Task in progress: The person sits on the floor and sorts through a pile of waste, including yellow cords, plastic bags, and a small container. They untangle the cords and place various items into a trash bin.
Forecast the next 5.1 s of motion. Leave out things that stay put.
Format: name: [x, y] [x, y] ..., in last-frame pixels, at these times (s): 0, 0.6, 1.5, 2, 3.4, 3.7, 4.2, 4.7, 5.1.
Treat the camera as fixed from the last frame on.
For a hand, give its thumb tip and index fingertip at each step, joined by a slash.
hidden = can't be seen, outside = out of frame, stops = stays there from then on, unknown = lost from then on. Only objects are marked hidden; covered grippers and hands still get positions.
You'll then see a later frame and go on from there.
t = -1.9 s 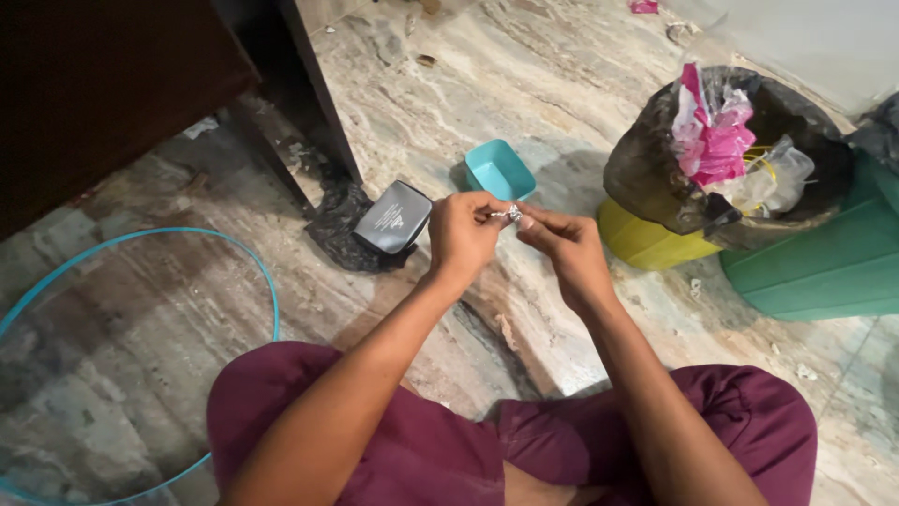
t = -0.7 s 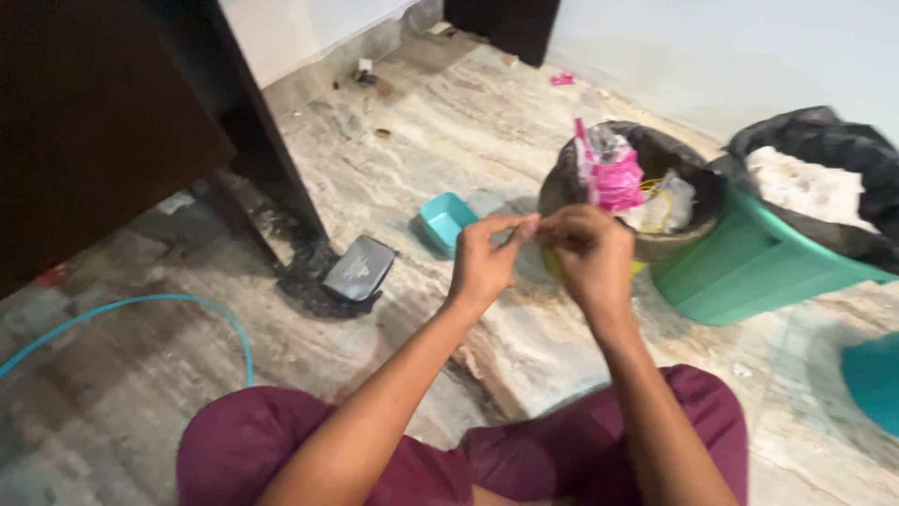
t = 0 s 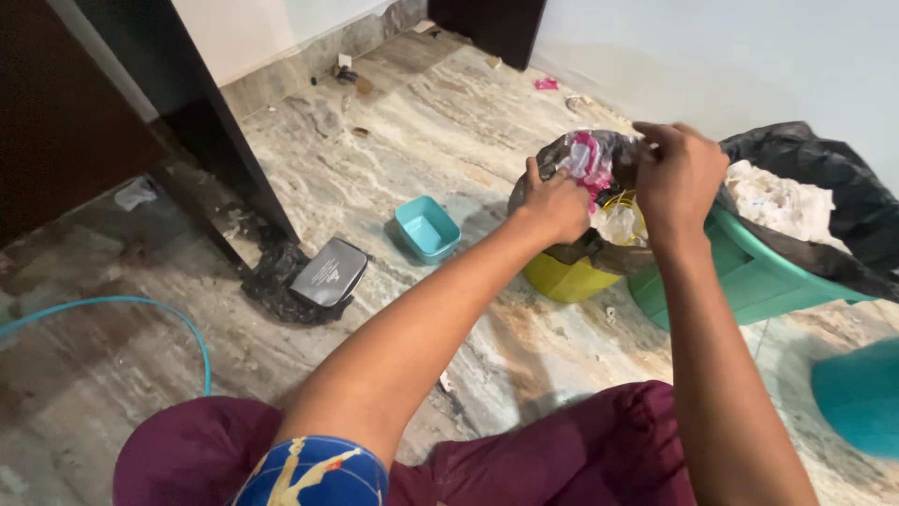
grey rectangular lid: [329, 273] [329, 273] [343, 260] [376, 233] [641, 211] [610, 204] [617, 215] stops
black plastic bag: [288, 288] [288, 288] [288, 288] [288, 288] [348, 296] [346, 303] [438, 306] [433, 293] [454, 267]
pink and clear plastic bag: [586, 162] [592, 160] [606, 156] stops
left hand: [574, 216]/[573, 202] [577, 208]/[580, 207] [356, 282]/[329, 256] [365, 248]/[362, 243] [390, 289]/[365, 241] [361, 293]/[364, 293] [449, 284]/[448, 270] [435, 276]/[442, 257] [455, 273]/[457, 246]
right hand: [639, 157]/[630, 149] [574, 215]/[564, 205] [395, 289]/[384, 291] [444, 277]/[440, 267] [631, 212]/[643, 203] [580, 224]/[590, 225] [441, 282]/[439, 267] [458, 294]/[441, 267] [475, 270]/[470, 262]

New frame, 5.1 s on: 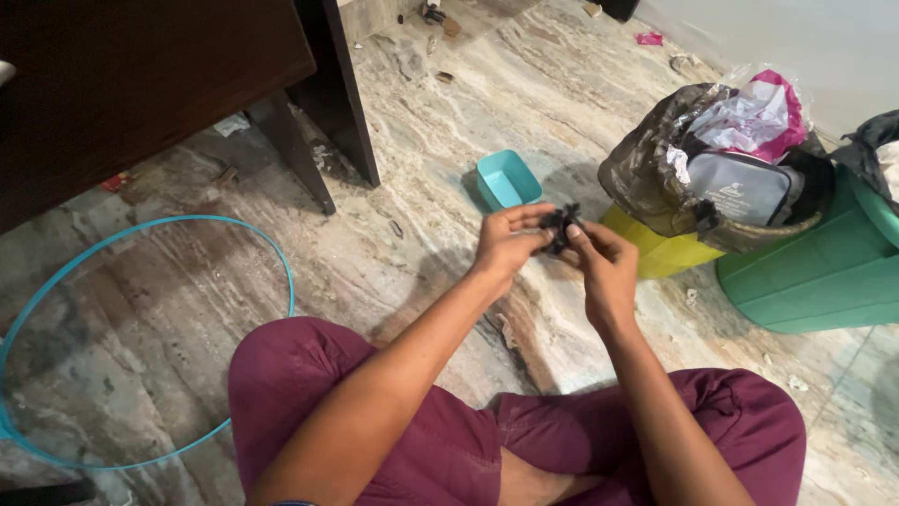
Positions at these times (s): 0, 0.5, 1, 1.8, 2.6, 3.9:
black plastic bag: [560, 228] [557, 235] [549, 242] [784, 156] hidden hidden
small teal plastic container: [508, 181] [508, 181] [508, 181] [508, 181] [509, 184] [769, 119]
left hand: [549, 236]/[554, 209] [557, 242]/[561, 227] [538, 257]/[555, 229] [736, 205]/[758, 162] [506, 198]/[450, 179] [674, 164]/[657, 116]
right hand: [574, 235]/[568, 227] [572, 243]/[567, 220] [557, 250]/[560, 227] [787, 162]/[794, 149] [571, 207]/[572, 210] [842, 104]/[833, 135]

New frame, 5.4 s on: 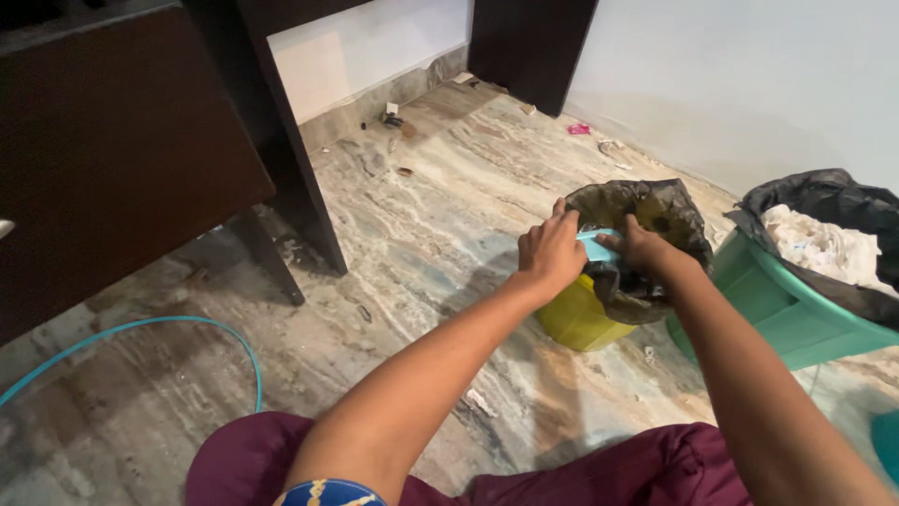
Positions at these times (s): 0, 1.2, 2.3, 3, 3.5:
small teal plastic container: [597, 246] [609, 226] stops
blue bin of cardboard scraps: [888, 443] [888, 443] outside outside outside
left hand: [576, 242]/[572, 217] [768, 305]/[774, 262] [792, 306]/[792, 286] [783, 242]/[748, 279] [758, 258]/[729, 281]
right hand: [598, 239]/[628, 221] [864, 333]/outside outside outside/[864, 309] outside/[837, 316]

